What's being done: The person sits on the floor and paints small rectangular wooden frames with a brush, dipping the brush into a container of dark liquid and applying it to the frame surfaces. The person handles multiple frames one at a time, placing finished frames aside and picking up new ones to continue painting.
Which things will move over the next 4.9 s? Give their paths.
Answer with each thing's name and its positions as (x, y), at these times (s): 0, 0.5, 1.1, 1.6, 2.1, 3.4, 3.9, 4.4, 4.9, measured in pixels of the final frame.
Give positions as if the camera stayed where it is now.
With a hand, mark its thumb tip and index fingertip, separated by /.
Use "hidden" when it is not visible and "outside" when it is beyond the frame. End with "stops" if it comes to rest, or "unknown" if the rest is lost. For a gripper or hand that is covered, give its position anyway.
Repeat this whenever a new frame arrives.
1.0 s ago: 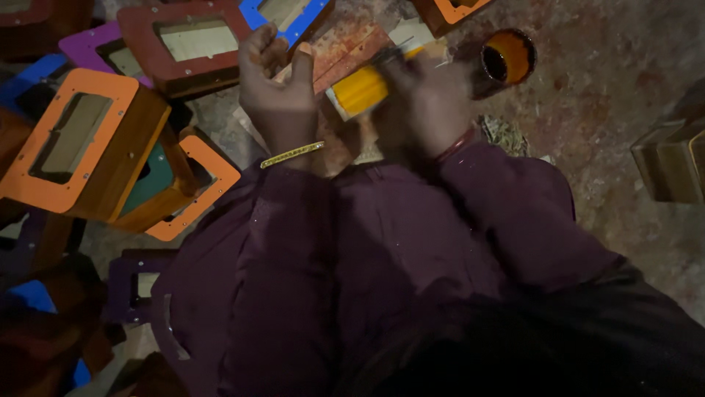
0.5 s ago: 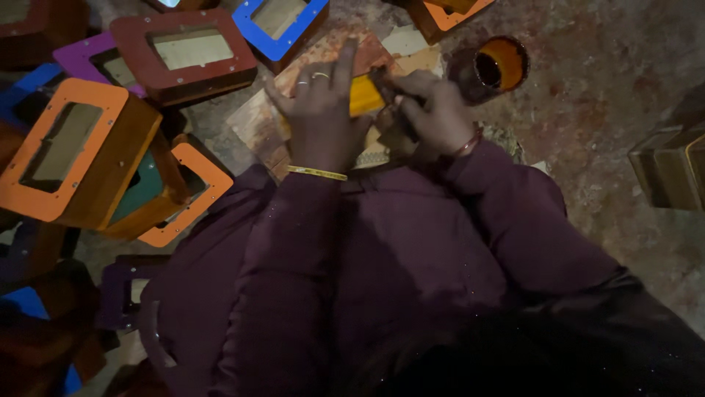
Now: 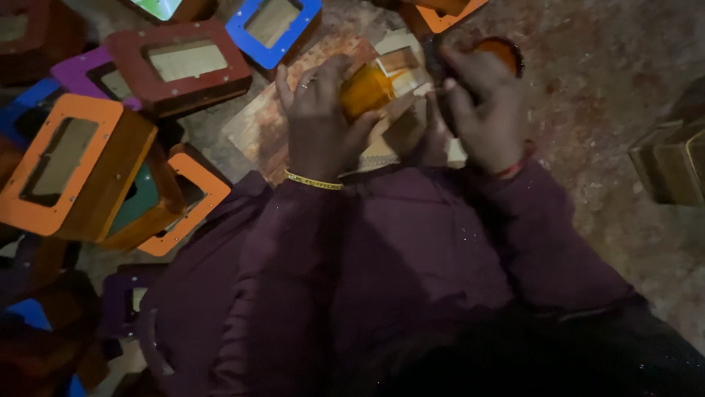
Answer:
yellow-stained wooden frame: (372, 88) (385, 90) (374, 86) (356, 90) (381, 100) (351, 99) (351, 95) (337, 120) (327, 128)
dark staining brush: (437, 73) (439, 67) (390, 85) (429, 71) (428, 71) (381, 75) (390, 86) (398, 82) (365, 87)
left hand: (382, 113)/(345, 57) (386, 122)/(352, 64) (375, 116)/(341, 63) (369, 114)/(316, 31) (402, 118)/(374, 72) (349, 128)/(332, 60) (347, 128)/(324, 60) (364, 140)/(326, 52) (330, 119)/(336, 52)
right hand: (454, 84)/(450, 56) (455, 84)/(442, 55) (411, 115)/(398, 94) (446, 89)/(438, 63) (452, 90)/(443, 64) (403, 100)/(388, 75) (407, 112)/(394, 89) (415, 101)/(402, 74) (382, 100)/(366, 78)

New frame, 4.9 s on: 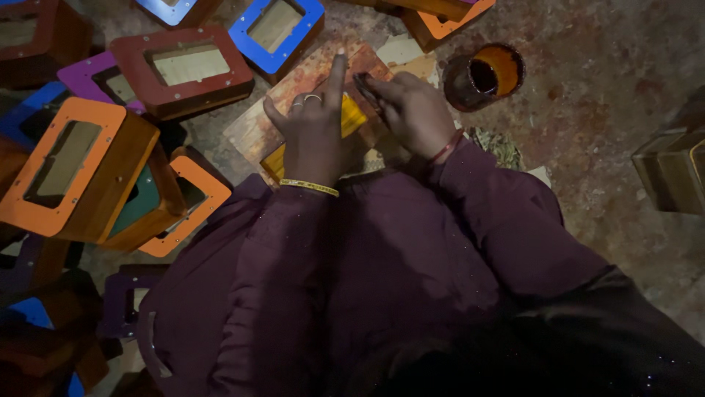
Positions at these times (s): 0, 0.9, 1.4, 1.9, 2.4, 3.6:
yellow-stained wooden frame: (328, 130) (373, 83) (377, 86) (376, 87) (357, 74) (351, 81)
dark staining brush: (367, 89) (433, 61) (425, 61) (427, 91) (422, 74) (408, 68)
left hand: (332, 121)/(337, 54) (353, 116)/(328, 49) (357, 118)/(338, 50) (366, 123)/(341, 58) (337, 106)/(318, 50) (337, 115)/(312, 65)
right hand: (383, 102)/(367, 80) (437, 86)/(434, 42) (441, 83)/(428, 46) (437, 90)/(427, 65) (435, 85)/(426, 58) (422, 73)/(406, 52)

